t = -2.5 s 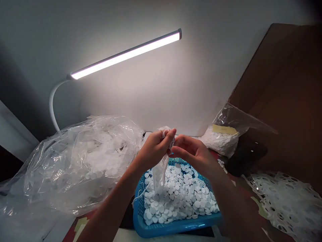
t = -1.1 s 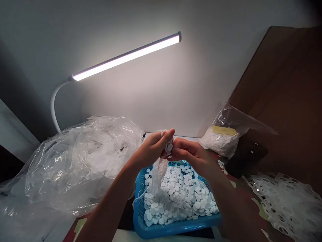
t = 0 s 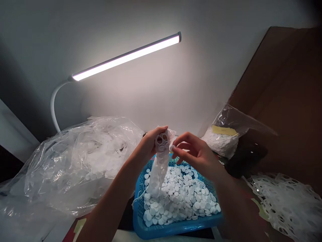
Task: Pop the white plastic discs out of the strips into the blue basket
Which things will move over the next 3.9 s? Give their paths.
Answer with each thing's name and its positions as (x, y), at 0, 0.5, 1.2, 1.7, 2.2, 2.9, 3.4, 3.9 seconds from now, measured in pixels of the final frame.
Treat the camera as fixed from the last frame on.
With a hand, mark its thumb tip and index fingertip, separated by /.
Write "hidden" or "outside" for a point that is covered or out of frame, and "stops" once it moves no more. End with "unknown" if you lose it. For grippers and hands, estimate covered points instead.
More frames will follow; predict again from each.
white perforated plastic strip: (160, 165) (161, 165) (160, 165) (151, 159) (158, 162) (156, 160) (163, 164) (164, 171)
left hand: (168, 127)/(165, 138) (175, 135)/(168, 141) (171, 138)/(163, 139) (158, 129)/(149, 132) (168, 139)/(157, 139) (164, 132)/(154, 135) (176, 132)/(166, 139) (179, 133)/(174, 144)
right hand: (176, 150)/(176, 148) (174, 147)/(172, 143) (176, 158)/(173, 160) (170, 170)/(169, 171) (175, 148)/(170, 143) (174, 166)/(164, 165) (174, 154)/(172, 146) (173, 153)/(176, 153)

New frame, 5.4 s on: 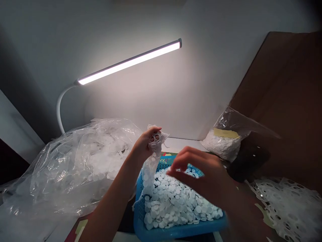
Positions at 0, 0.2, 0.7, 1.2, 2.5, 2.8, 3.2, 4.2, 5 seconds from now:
left hand: (161, 128)/(157, 134) (163, 130)/(160, 135) (167, 133)/(160, 138) (156, 129)/(149, 135) (166, 134)/(162, 137) (166, 134)/(163, 136) (165, 133)/(161, 135) (168, 135)/(165, 138) (166, 138)/(164, 139)
right hand: (173, 175)/(174, 175) (173, 154)/(173, 154) (171, 157)/(169, 159) (176, 175)/(174, 174) (175, 153)/(170, 148) (176, 153)/(169, 148) (177, 152)/(169, 150) (174, 151)/(170, 145) (174, 148)/(172, 146)

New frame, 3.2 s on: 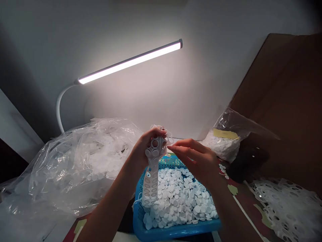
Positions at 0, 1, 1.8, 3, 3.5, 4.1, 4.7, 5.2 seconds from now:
white perforated plastic strip: (153, 166) (155, 167) (156, 167) (158, 167) (165, 165) (166, 165) (162, 165) (160, 178)
left hand: (165, 133)/(161, 135) (168, 135)/(165, 138) (167, 138)/(164, 139) (169, 138)/(168, 139) (175, 135)/(167, 141) (170, 130)/(167, 139) (171, 129)/(166, 136) (180, 164)/(175, 160)
right hand: (177, 153)/(169, 150) (174, 151)/(171, 145) (174, 148)/(173, 146) (175, 144)/(174, 141) (183, 141)/(184, 136) (180, 143)/(182, 138) (175, 147)/(174, 142) (174, 162)/(178, 155)

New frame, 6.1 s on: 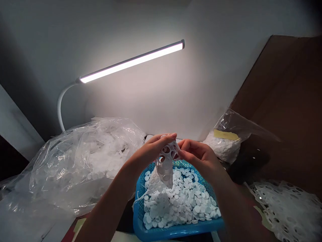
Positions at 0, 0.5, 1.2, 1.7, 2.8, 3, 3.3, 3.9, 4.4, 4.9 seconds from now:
white perforated plastic strip: (164, 170) (163, 169) (160, 168) (164, 171) (162, 172) (160, 168) (152, 160) (153, 178) (160, 190) (171, 209)
left hand: (175, 136)/(175, 148) (173, 132)/(172, 144) (172, 131)/(170, 144) (178, 136)/(175, 153) (175, 137)/(171, 150) (166, 128)/(164, 138) (160, 123)/(154, 137) (176, 146)/(159, 153) (170, 174)/(167, 175) (167, 217)/(170, 214)
right hand: (181, 151)/(186, 160) (182, 152)/(190, 161) (181, 153)/(188, 160) (177, 152)/(181, 156) (188, 168)/(187, 179) (185, 172)/(187, 183) (177, 191)/(178, 187) (170, 202)/(163, 204) (183, 197)/(185, 201) (178, 212)/(178, 218)

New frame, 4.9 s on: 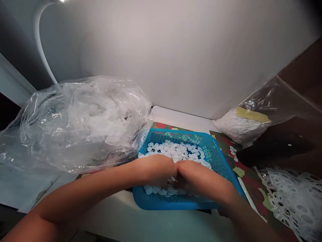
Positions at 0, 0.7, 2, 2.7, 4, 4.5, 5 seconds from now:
white perforated plastic strip: (173, 179) (173, 176) (171, 160) (169, 166) (173, 179) stops
left hand: (168, 186)/(171, 183) (161, 175)/(167, 177) (172, 160)/(168, 161) (171, 169)/(170, 168) (172, 178)/(175, 175) (171, 176)/(170, 175) (169, 181)/(169, 177)
right hand: (180, 183)/(180, 188) (185, 178)/(179, 184) (176, 165)/(179, 170) (179, 179)/(178, 174) (183, 182)/(181, 181) (183, 172)/(183, 176) (184, 182)/(183, 183)

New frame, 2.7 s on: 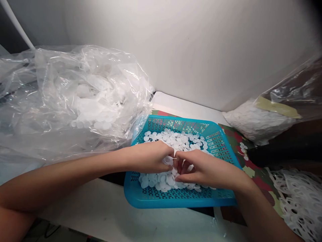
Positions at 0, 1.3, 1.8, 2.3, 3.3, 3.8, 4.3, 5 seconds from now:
white perforated plastic strip: (170, 162) (173, 178) stops
left hand: (171, 166)/(170, 165) (171, 177)/(176, 174) (171, 174)/(169, 172) (167, 180)/(168, 175) (168, 182)/(167, 176) (164, 179)/(165, 174) (162, 175)/(166, 174) (166, 179)/(166, 174)
right hand: (180, 179)/(180, 173) (185, 183)/(183, 181) (185, 172)/(185, 176) (186, 183)/(185, 184) (184, 185)/(180, 183) (184, 182)/(184, 180) (183, 181)/(182, 179) (185, 182)/(185, 182)

